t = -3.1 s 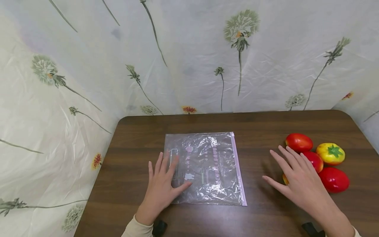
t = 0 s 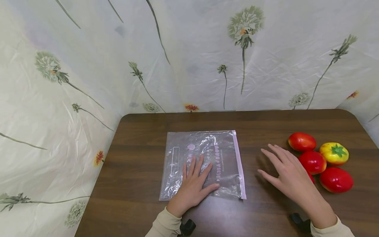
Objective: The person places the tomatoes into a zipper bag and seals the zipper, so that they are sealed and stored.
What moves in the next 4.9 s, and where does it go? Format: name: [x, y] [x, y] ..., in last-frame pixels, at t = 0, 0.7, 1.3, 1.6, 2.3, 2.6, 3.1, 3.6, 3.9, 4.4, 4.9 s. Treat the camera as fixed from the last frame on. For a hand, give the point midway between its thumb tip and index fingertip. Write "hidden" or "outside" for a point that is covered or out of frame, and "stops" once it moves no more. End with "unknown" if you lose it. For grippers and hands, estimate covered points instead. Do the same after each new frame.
right hand: [266, 161] [264, 160] [262, 159] [259, 155] [246, 147] [246, 149] [242, 146] stops

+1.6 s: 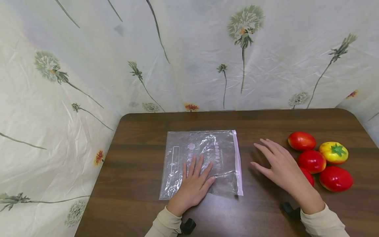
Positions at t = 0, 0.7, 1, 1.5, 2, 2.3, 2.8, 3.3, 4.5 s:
right hand: [259, 154] [246, 147] [246, 148] [242, 145] stops

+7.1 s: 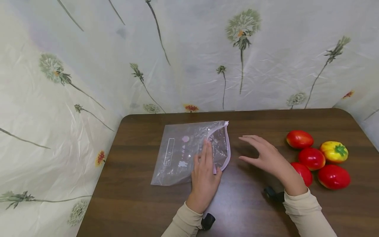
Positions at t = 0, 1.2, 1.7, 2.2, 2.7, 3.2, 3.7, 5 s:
red tomato: [300, 174] [300, 174] [295, 175] [290, 175] [286, 174] [279, 166] [274, 164] [246, 151]
right hand: [246, 147] [296, 164] [299, 169] [292, 171] [288, 170] [281, 163] [278, 161] [251, 148]

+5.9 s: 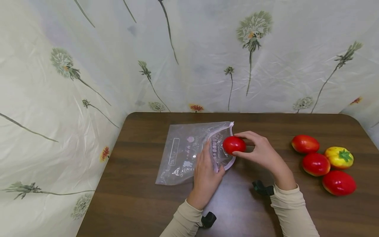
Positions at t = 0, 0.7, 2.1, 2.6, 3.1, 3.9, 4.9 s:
red tomato: [234, 146] [228, 144] [217, 144] [217, 146] [214, 146] [204, 144] [192, 136]
right hand: [240, 144] [234, 142] [223, 144] [226, 145] [223, 146] [219, 147] [212, 142]

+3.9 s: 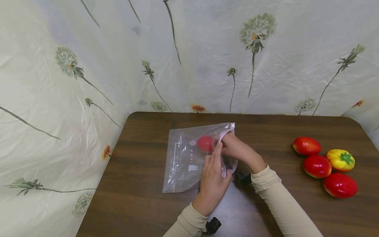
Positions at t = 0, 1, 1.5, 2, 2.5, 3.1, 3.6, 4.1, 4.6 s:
red tomato: [206, 144] [194, 136] stops
right hand: [220, 147] [213, 143] [214, 145] unknown

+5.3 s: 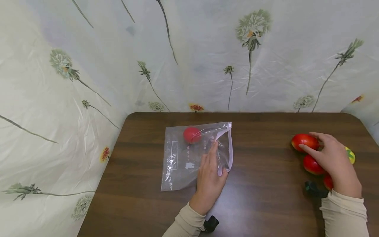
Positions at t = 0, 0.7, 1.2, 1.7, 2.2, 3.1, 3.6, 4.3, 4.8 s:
red tomato: [305, 143] [304, 143] [300, 142] [294, 140] [287, 138] [262, 141] [248, 143] [231, 142] [226, 143]
right hand: [308, 139] [306, 140] [303, 138] [297, 137] [291, 137] [268, 141] [253, 143] [237, 141] [232, 142]

